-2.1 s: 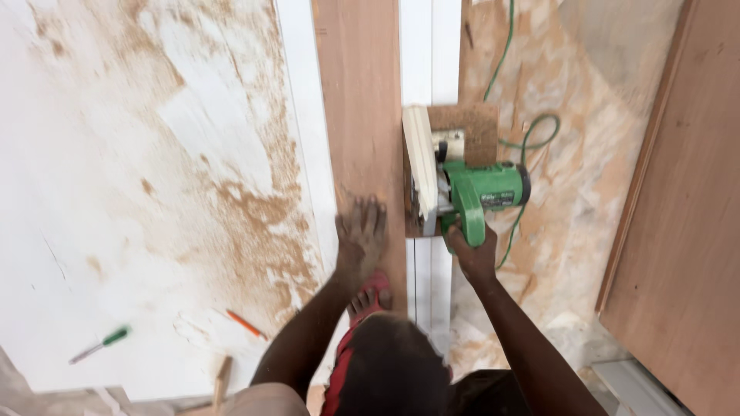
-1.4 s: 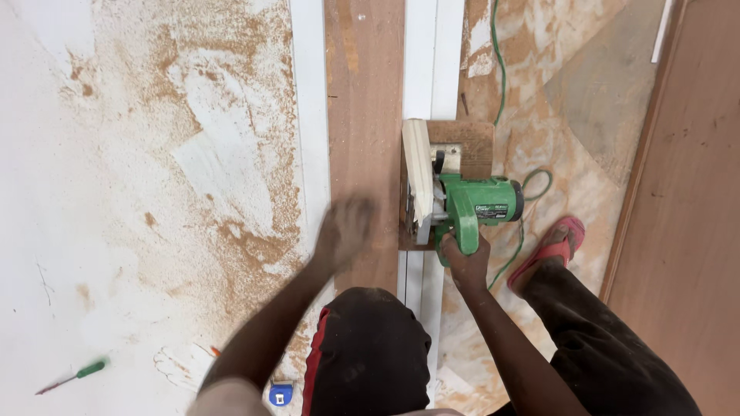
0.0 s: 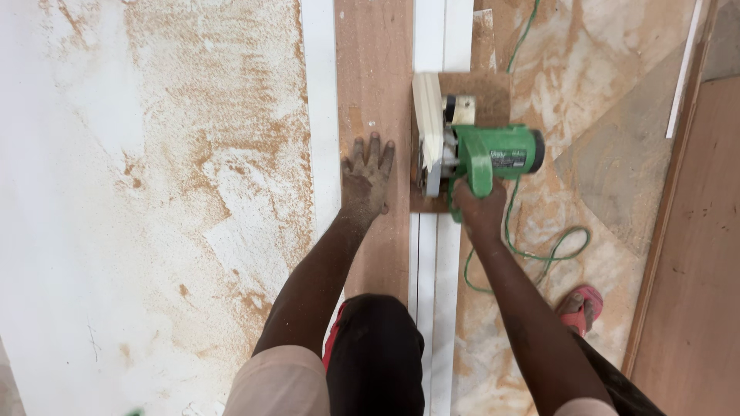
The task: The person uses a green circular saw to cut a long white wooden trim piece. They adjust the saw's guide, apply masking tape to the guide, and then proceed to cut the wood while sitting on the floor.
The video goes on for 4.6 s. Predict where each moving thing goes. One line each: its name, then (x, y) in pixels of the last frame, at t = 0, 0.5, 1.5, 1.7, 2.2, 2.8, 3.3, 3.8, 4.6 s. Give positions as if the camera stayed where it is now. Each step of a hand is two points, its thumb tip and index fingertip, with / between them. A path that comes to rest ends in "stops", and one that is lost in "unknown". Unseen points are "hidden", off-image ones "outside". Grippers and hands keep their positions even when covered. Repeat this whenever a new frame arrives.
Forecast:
green circular saw: (471, 148) (474, 73) outside outside outside outside outside outside outside
left hand: (393, 214)/(388, 139) (386, 207)/(389, 138) outside outside outside outside outside outside outside
right hand: (457, 183)/(459, 181) (464, 103)/(465, 105) (468, 34)/(471, 32) (469, 10)/(471, 8) outside outside outside outside outside

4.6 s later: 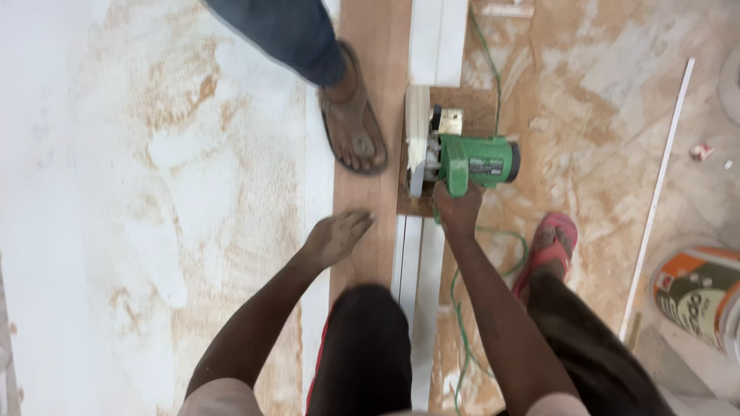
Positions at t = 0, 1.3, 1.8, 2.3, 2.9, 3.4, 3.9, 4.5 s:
green circular saw: (454, 155) (462, 39) (468, 8) outside outside outside outside outside
right hand: (439, 184)/(441, 185) (447, 77)/(451, 77) (451, 49)/(454, 51) (455, 2)/(456, 4) outside outside outside outside

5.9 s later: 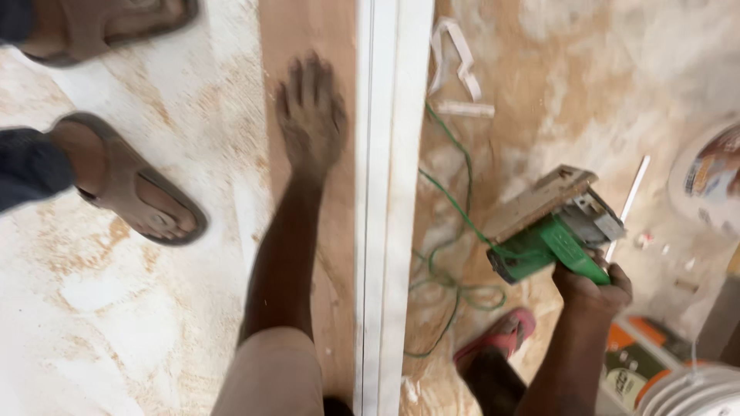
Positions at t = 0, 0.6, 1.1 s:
green circular saw: (553, 226) (541, 244) (560, 241)
left hand: (336, 94)/(321, 60) (366, 243)/(339, 215) (361, 253)/(341, 224)
right hand: (616, 264)/(609, 267) (578, 278)/(581, 280) (598, 274)/(593, 259)

